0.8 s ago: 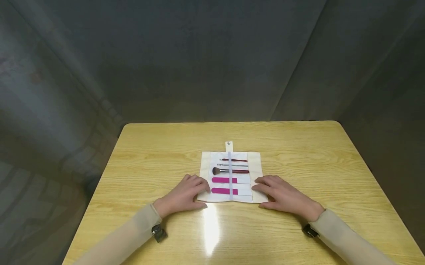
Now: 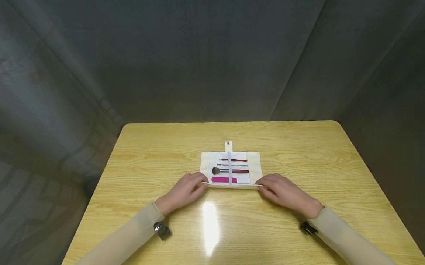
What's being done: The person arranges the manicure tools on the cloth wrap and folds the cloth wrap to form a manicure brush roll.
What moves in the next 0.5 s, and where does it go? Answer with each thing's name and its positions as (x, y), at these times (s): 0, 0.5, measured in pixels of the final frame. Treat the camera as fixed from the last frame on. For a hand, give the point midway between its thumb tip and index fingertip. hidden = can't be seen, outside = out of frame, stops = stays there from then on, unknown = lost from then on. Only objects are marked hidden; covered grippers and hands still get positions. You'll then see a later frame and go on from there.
left hand: (210, 187) (210, 177)
right hand: (261, 190) (260, 179)

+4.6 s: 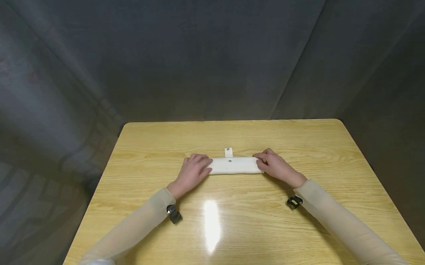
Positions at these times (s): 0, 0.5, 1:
right hand: (259, 158) (257, 156) (236, 150)

